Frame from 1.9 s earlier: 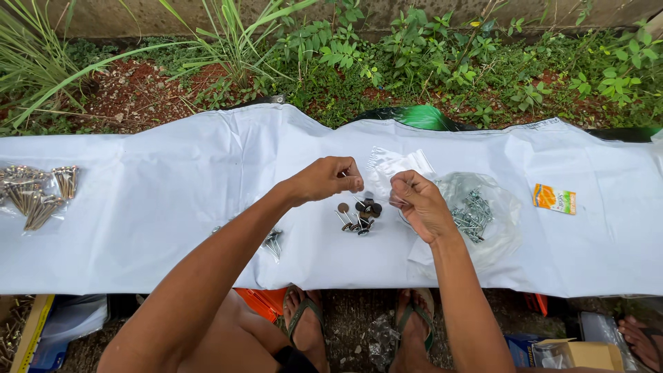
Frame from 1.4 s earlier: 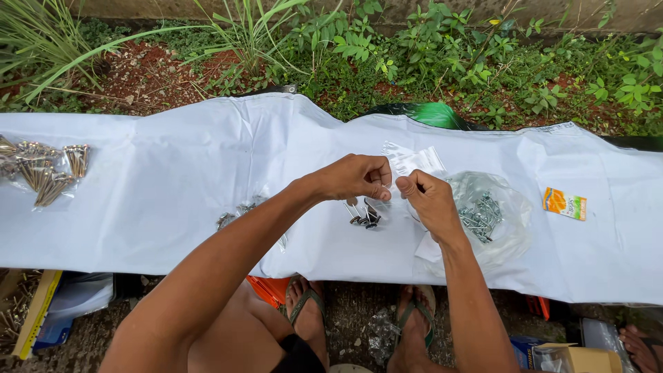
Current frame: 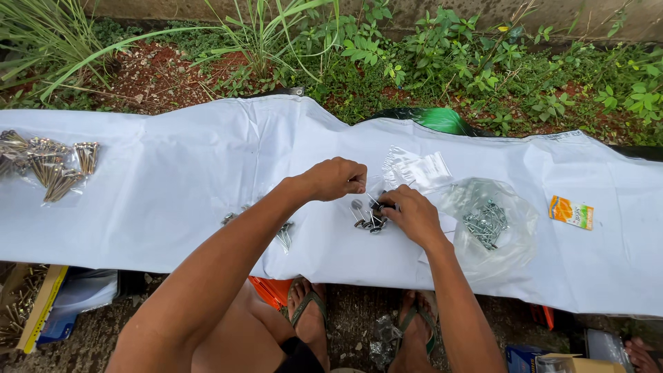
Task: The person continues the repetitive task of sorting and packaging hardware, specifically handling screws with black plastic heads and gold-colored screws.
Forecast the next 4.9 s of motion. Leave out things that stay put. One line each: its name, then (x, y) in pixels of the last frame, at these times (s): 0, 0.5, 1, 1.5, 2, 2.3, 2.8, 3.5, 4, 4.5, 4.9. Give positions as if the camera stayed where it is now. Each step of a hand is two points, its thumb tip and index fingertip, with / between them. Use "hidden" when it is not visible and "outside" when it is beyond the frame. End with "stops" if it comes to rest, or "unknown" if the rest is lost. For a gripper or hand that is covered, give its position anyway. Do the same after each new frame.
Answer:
small clear zip bag: (366, 201) (371, 207) (371, 208) (376, 203) (384, 204) (390, 204) (391, 200) (396, 180) (389, 190) (390, 235) (370, 227)
black-headed screw: (380, 206) (421, 189) (421, 183) (401, 181) (406, 182) (403, 192) (401, 192) (413, 178) (405, 185) (378, 240) (361, 217)
left hand: (363, 188)/(355, 189) (372, 196)/(369, 193) (384, 197)/(380, 190) (399, 188)/(391, 181) (407, 185)/(413, 186) (411, 176)/(417, 189) (413, 176)/(419, 182) (391, 163)/(404, 170) (382, 183)/(397, 177) (394, 240)/(402, 224) (364, 231)/(367, 211)
right hand: (386, 212)/(382, 201) (431, 185)/(424, 184) (431, 179)/(429, 178) (408, 193)/(412, 177) (404, 189)/(407, 179) (408, 189)/(404, 178) (411, 181)/(405, 176) (450, 161)/(453, 161) (430, 176)/(442, 164) (405, 230)/(402, 226) (412, 207)/(409, 199)

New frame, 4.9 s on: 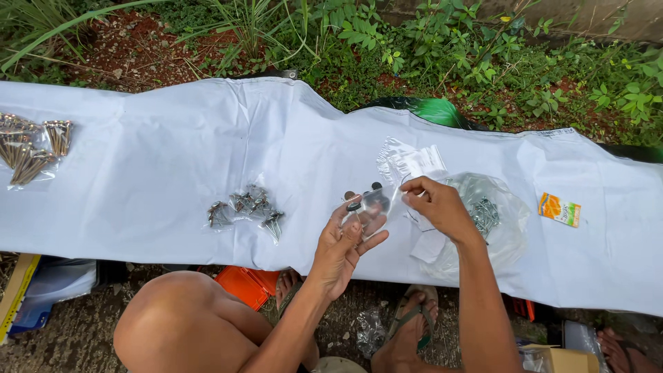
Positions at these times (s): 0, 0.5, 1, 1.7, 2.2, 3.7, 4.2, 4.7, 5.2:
small clear zip bag: (364, 219) (376, 228) (370, 227) (371, 230) (371, 232) (338, 205) (352, 211) (367, 225) (363, 226)
black-headed screw: (355, 208) (362, 231) (359, 229) (359, 231) (357, 233) (324, 212) (333, 215) (350, 224) (347, 225)
black-headed screw: hidden hidden (436, 208) (404, 206) (396, 213) (335, 211) (344, 216) (359, 229) (358, 226)
black-headed screw: hidden hidden hidden hidden hidden (384, 205) (395, 207) (408, 209) (383, 218)
left hand: (358, 223)/(361, 202) (363, 236)/(373, 219) (359, 235)/(369, 215) (359, 238)/(375, 217) (362, 239)/(378, 218) (326, 215)/(334, 195) (331, 218)/(346, 201) (345, 224)/(367, 214) (351, 227)/(362, 208)
right hand: (406, 198)/(403, 190) (387, 220)/(379, 219) (448, 198)/(448, 196) (416, 211)/(416, 206) (405, 217)/(404, 209) (391, 211)/(389, 193) (387, 208)/(387, 206) (416, 204)/(416, 201) (382, 234)/(386, 218)

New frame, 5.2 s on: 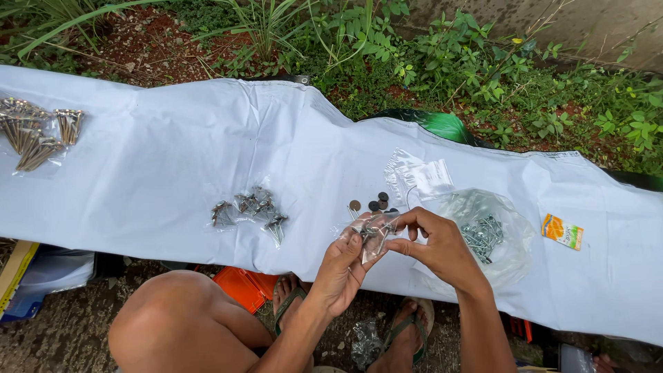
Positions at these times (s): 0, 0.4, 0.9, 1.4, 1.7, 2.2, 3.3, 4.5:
small clear zip bag: (371, 234) (369, 235) (372, 235) (370, 233) (356, 219) (359, 221) (374, 235) (370, 235)
black-headed screw: (354, 232) (358, 230) (363, 235) (357, 230) (340, 220) (345, 224) hidden hidden
black-headed screw: (366, 234) (370, 229) (376, 233) (373, 231) (355, 220) (361, 222) hidden hidden
black-headed screw: (391, 227) (386, 215) (380, 227) (377, 235) hidden hidden hidden hidden
black-headed screw: hidden hidden hidden hidden (383, 221) (389, 220) (402, 226) (387, 230)
left hand: (359, 234)/(370, 216) (361, 238)/(372, 216) (366, 240)/(383, 218) (358, 233)/(372, 215) (343, 222)/(352, 205) (347, 227)/(357, 207) (364, 237)/(378, 217) (366, 241)/(378, 217)
right hand: (389, 243)/(393, 228) (399, 237)/(395, 217) (393, 244)/(384, 218) (398, 231)/(393, 217) (373, 234)/(377, 225) (390, 223)/(388, 214) (402, 238)/(406, 222) (396, 239)/(399, 239)

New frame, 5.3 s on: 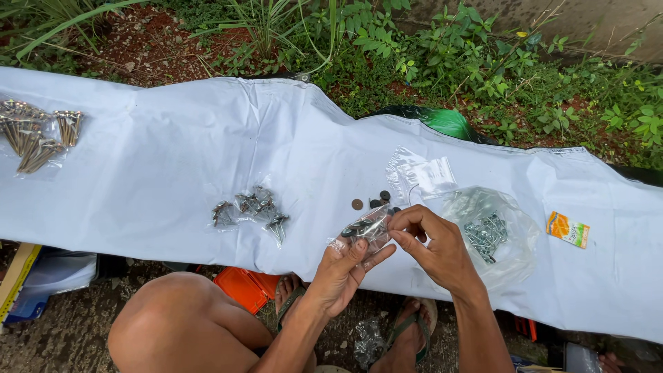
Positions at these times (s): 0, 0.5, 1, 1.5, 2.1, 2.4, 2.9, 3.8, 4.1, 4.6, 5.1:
small clear zip bag: (365, 234) (375, 235) (368, 238) (346, 216) (370, 227) (374, 234) (370, 234) (369, 234) (373, 236) (370, 238) (362, 245)
black-headed screw: (381, 227) (390, 235) (385, 242) hidden hidden hidden hidden hidden hidden hidden hidden
black-headed screw: hidden hidden hidden (377, 220) (442, 206) (410, 218) (395, 222) (391, 231) (394, 235) (385, 243) hidden
left hand: (367, 239)/(382, 218) (368, 245)/(381, 214) (366, 241)/(386, 227) (322, 213)/(347, 197) (341, 222)/(371, 211) (347, 227)/(378, 216) (344, 222)/(375, 216) (351, 233)/(373, 213) (356, 235)/(375, 216) (349, 234)/(370, 216) (351, 236)/(372, 218)
right hand: (394, 232)/(395, 234) (401, 241)/(392, 234) (401, 232)/(403, 231) (378, 227)/(378, 214) (453, 208)/(450, 196) (423, 217)/(413, 209) (396, 241)/(396, 221) (401, 232)/(404, 222) (415, 231)/(407, 206) (398, 250)/(392, 252) (390, 251)/(379, 251)

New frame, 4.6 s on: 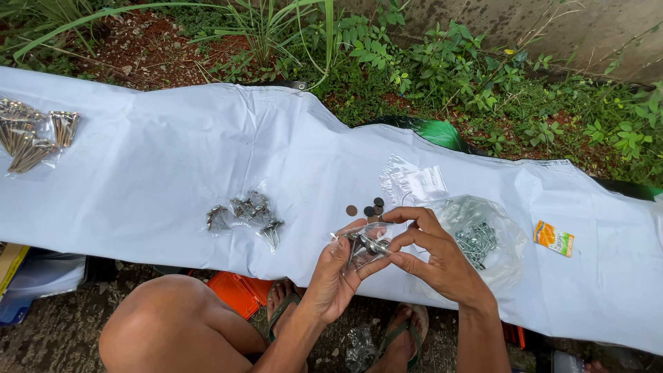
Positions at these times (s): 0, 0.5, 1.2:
right hand: (393, 255)/(388, 257) (386, 255)/(374, 256) (383, 260)/(375, 225)

